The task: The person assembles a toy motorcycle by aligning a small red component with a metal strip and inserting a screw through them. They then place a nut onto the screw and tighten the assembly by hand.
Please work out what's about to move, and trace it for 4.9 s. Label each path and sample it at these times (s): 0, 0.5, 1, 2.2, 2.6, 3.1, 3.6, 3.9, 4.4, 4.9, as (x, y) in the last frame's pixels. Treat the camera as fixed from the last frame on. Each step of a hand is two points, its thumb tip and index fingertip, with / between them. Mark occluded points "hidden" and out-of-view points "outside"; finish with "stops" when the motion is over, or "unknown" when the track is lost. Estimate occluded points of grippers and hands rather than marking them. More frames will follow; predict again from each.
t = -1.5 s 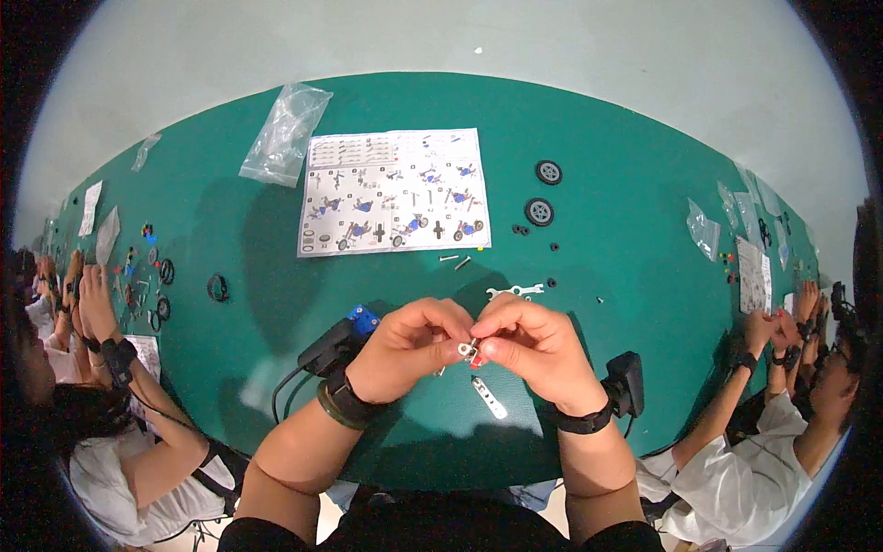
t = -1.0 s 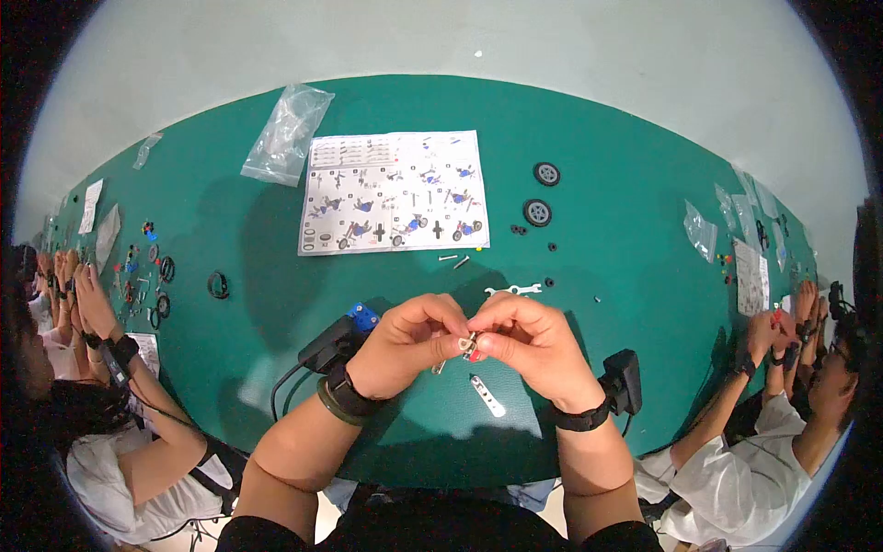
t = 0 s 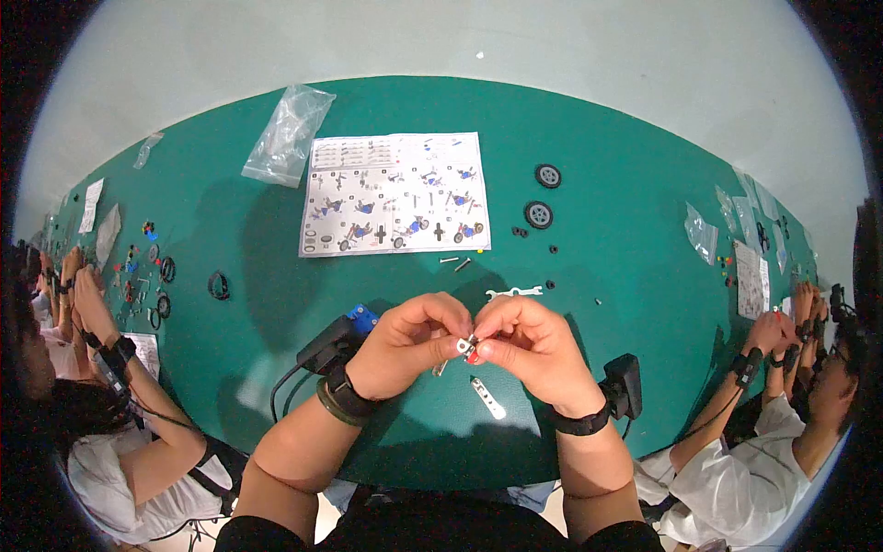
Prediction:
small metal bracket assembly with red piece and screw: (468, 348) (464, 346) (466, 347) (465, 333) (438, 307) (342, 258) (330, 266) (386, 317) (412, 333) (450, 352)
left hand: (461, 348)/(461, 336) (455, 345)/(455, 332) (460, 344)/(457, 330) (463, 332)/(457, 322) (433, 311)/(439, 288) (325, 266)/(331, 241) (320, 277)/(325, 261) (374, 316)/(378, 303) (402, 335)/(410, 322) (442, 349)/(451, 336)
right hand: (482, 347)/(482, 334) (479, 351)/(478, 341) (482, 350)/(479, 338) (479, 338)/(478, 325) (506, 305)/(502, 298) (495, 313)/(493, 308) (486, 325)/(485, 322) (487, 367)/(486, 364) (489, 326)/(483, 313) (456, 372)/(460, 343)

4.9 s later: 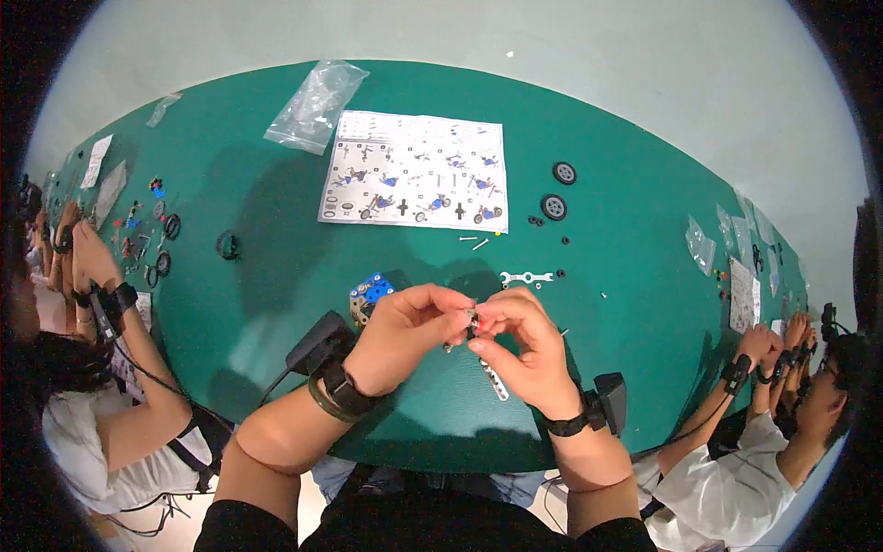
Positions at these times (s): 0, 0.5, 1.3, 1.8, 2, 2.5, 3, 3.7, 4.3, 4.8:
left hand: (463, 318)/(471, 307) (463, 326)/(476, 309) (471, 336)/(481, 307) (470, 334)/(480, 310) (470, 334)/(481, 309) (471, 333)/(480, 310) (472, 333)/(481, 310) (464, 325)/(477, 312) (463, 330)/(478, 316) (467, 333)/(476, 322)

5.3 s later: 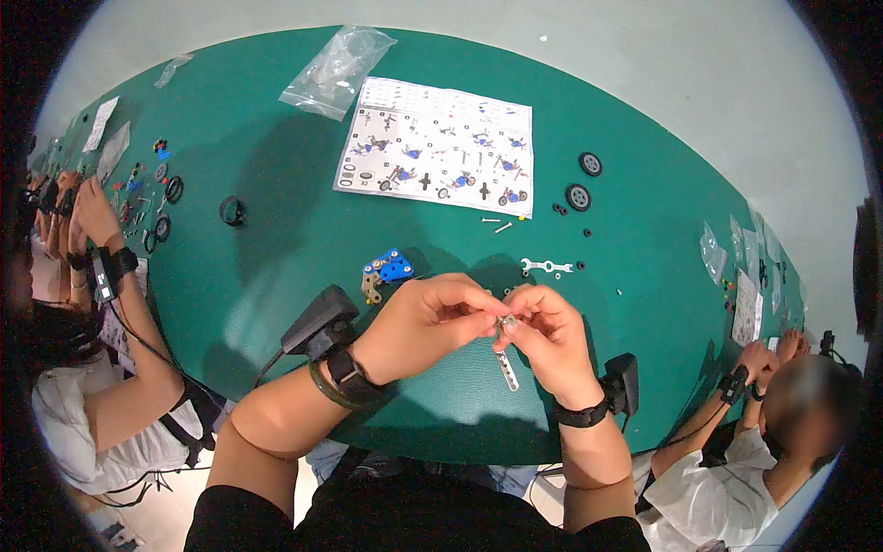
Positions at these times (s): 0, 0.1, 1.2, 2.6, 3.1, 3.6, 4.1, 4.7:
small metal bracket assembly with red piece and screw: (505, 324) (507, 326) (502, 345) (497, 350) (496, 333) (499, 316) (505, 337) (512, 334)
left hand: (489, 324)/(504, 314) (487, 328)/(503, 316) (482, 353)/(489, 339) (480, 359)/(480, 345) (480, 330)/(482, 329) (486, 311)/(483, 324) (487, 337)/(495, 338) (495, 337)/(494, 333)
right hand: (506, 324)/(508, 311) (507, 326)/(507, 314) (506, 347)/(496, 336) (503, 347)/(493, 339) (527, 332)/(506, 316) (527, 333)/(518, 308) (518, 360)/(521, 308) (506, 354)/(512, 317)

